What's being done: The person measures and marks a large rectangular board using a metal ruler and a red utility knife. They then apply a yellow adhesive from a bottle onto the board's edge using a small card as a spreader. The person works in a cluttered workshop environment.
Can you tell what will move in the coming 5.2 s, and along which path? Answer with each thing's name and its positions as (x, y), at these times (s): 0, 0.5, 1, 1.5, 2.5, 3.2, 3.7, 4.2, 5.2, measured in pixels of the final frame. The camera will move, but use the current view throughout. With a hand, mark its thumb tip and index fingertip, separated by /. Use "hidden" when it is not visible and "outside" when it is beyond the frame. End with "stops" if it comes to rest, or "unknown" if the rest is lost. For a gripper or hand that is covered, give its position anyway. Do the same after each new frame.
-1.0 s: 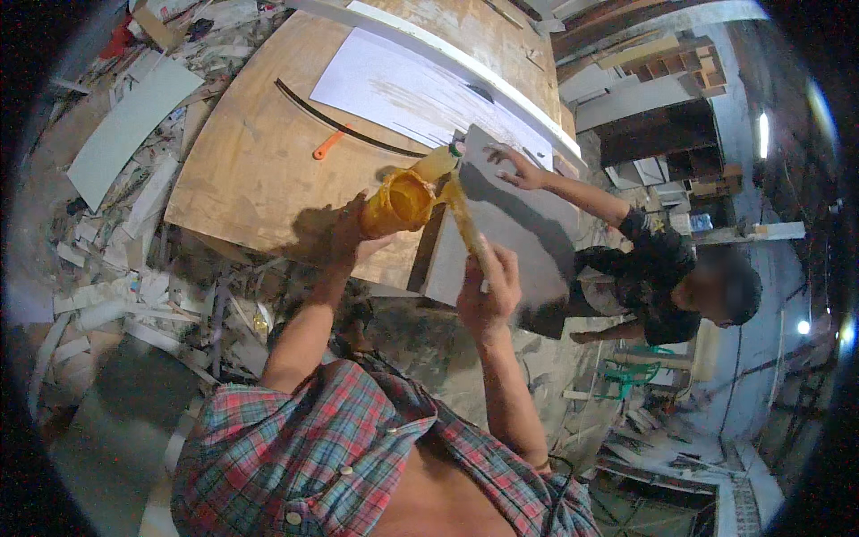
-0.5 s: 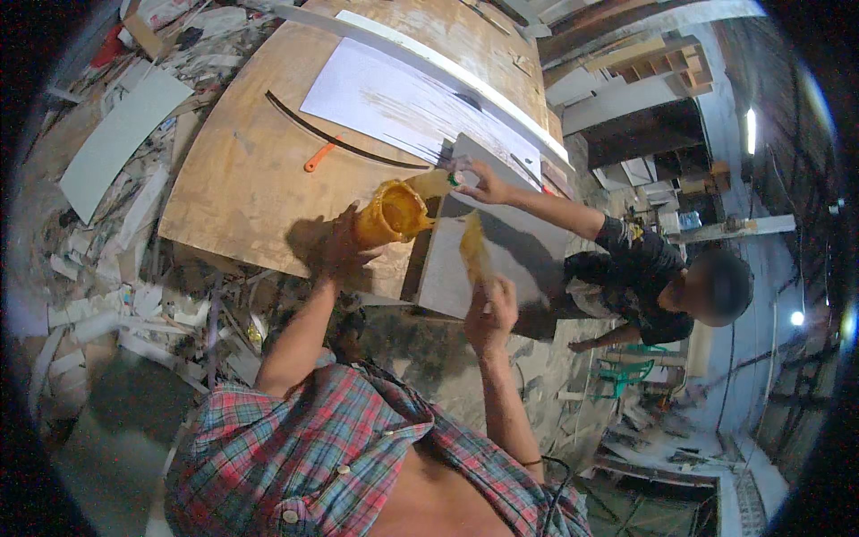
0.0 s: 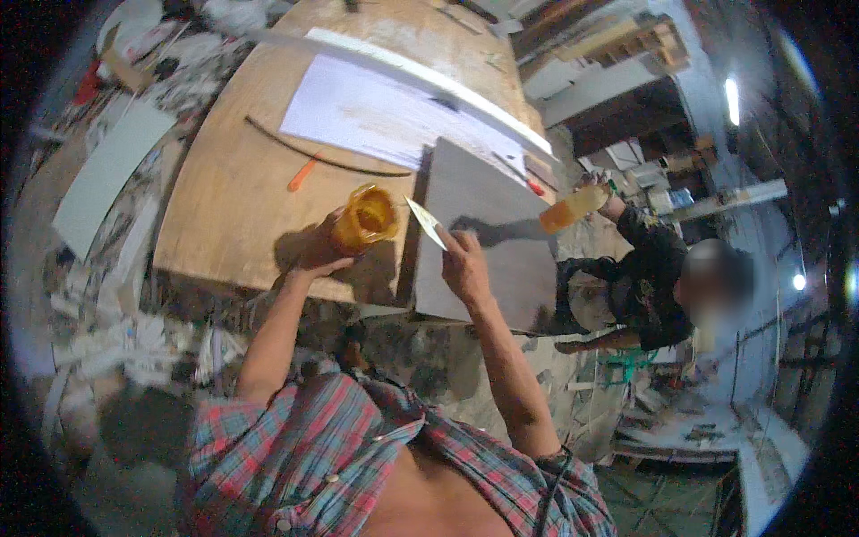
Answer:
yellow adhesive container: (365, 222) (361, 215) (362, 216) (364, 218) (368, 218) (365, 207) (364, 218) (336, 234) (254, 215)
glue-stained white spreader card: (427, 223) (466, 230) (510, 214) (280, 273) (509, 199) (365, 273) (442, 154) (359, 204) (257, 184)
left hand: (358, 259)/(342, 216) (354, 252)/(338, 213) (347, 249)/(335, 210) (353, 262)/(340, 221) (363, 254)/(350, 212) (357, 254)/(343, 211) (360, 254)/(346, 211) (334, 231)/(326, 202) (244, 255)/(227, 253)
right hand: (448, 254)/(437, 229) (451, 249)/(448, 244) (393, 249)/(397, 210) (309, 327)/(276, 298) (497, 234)/(492, 224) (389, 332)/(372, 323) (421, 238)/(407, 208) (424, 331)/(427, 310) (434, 376)/(430, 380)

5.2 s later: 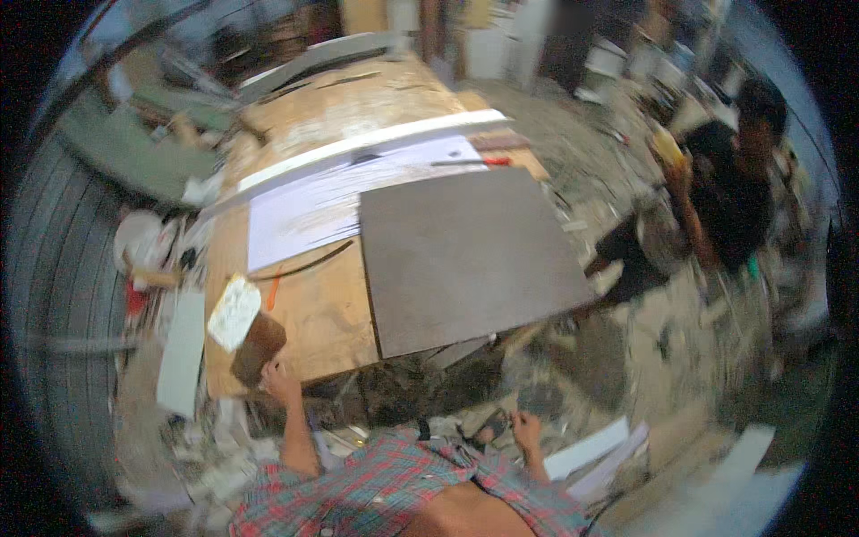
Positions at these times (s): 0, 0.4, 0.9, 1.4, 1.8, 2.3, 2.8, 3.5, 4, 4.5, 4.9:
left hand: (288, 362)/(277, 365) (360, 462)/(363, 470) (356, 476)/(360, 476) (350, 504)/(353, 503) (333, 454)/(328, 448) (336, 389)/(316, 390) (310, 377)/(328, 379) (452, 507)/(452, 513) outside (246, 443)/(236, 440) (230, 372)/(234, 368)
right hand: (515, 415)/(515, 420) (565, 429)/(564, 439) (468, 394)/(468, 392) (426, 409)/(431, 404) (542, 346)/(545, 340) (549, 316)/(551, 308) (537, 320)/(540, 321) (440, 394)/(449, 389) (342, 387)/(347, 383) (340, 369)/(351, 341) (346, 369)/(359, 346)

